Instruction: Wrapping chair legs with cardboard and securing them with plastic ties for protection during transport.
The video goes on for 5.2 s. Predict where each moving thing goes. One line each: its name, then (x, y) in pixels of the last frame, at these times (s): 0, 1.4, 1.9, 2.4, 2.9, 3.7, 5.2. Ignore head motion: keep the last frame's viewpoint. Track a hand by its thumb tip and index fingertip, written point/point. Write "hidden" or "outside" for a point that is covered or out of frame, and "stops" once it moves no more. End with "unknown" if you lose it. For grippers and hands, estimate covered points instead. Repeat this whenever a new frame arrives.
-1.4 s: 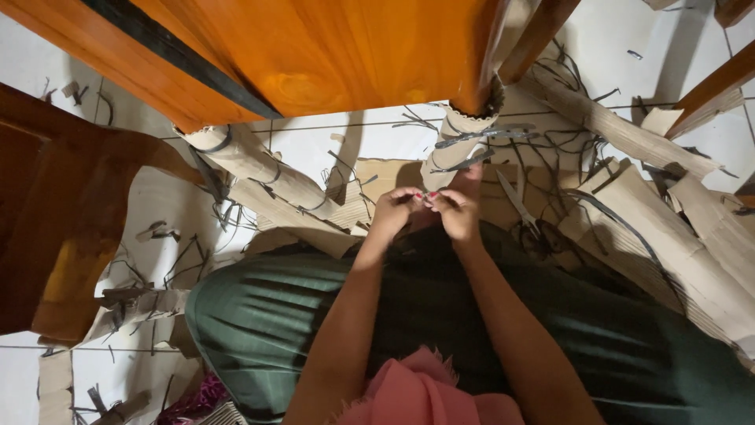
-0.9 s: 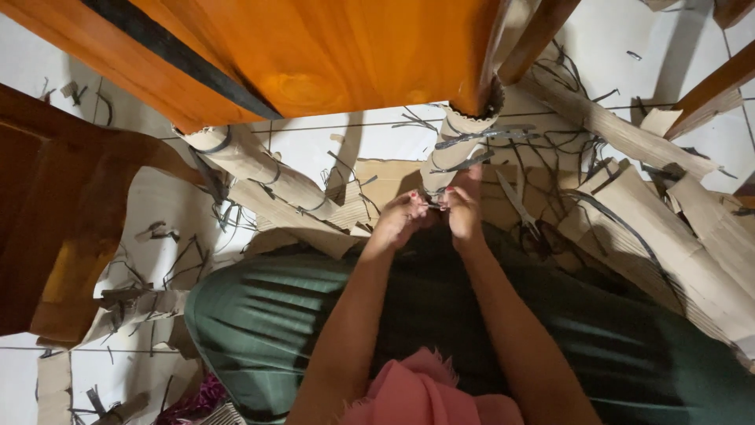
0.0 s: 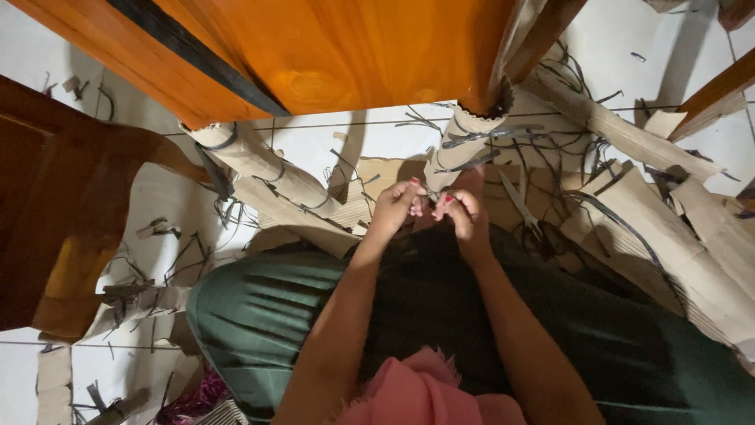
left hand: (416, 181)/(424, 191) (432, 192)/(429, 189) (431, 194)/(428, 192) (430, 195)/(426, 193) (432, 198)/(429, 192) (430, 198)/(428, 193) (423, 200)/(421, 190)
right hand: (445, 197)/(439, 205) (432, 206)/(435, 197) (435, 209)/(438, 203) (434, 211)/(438, 206) (442, 199)/(441, 192) (435, 198)/(433, 193) (433, 200)/(432, 194)

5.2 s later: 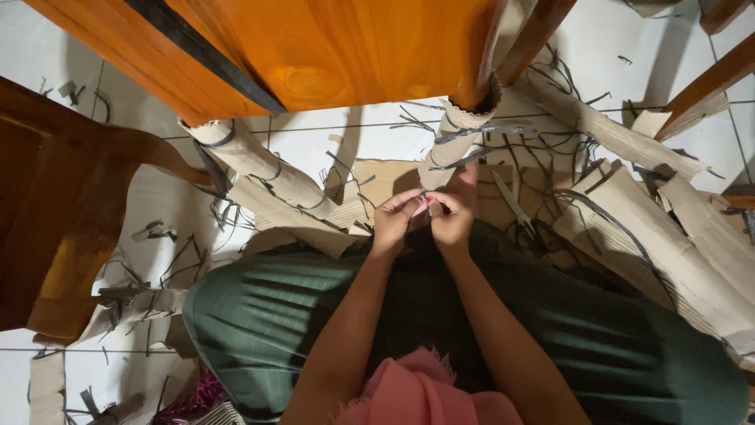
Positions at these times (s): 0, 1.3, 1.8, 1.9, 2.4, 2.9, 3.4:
left hand: (419, 200)/(417, 189) (425, 193)/(424, 190) (422, 194)/(423, 190) (419, 190)/(421, 187) (417, 185)/(419, 180) (394, 205)/(388, 194) (307, 217)/(280, 196)
right hand: (429, 199)/(428, 193) (431, 191)/(441, 187) (430, 201)/(433, 201) (425, 203)/(433, 202) (444, 205)/(448, 204) (444, 181)/(451, 183) (428, 151)/(447, 146)

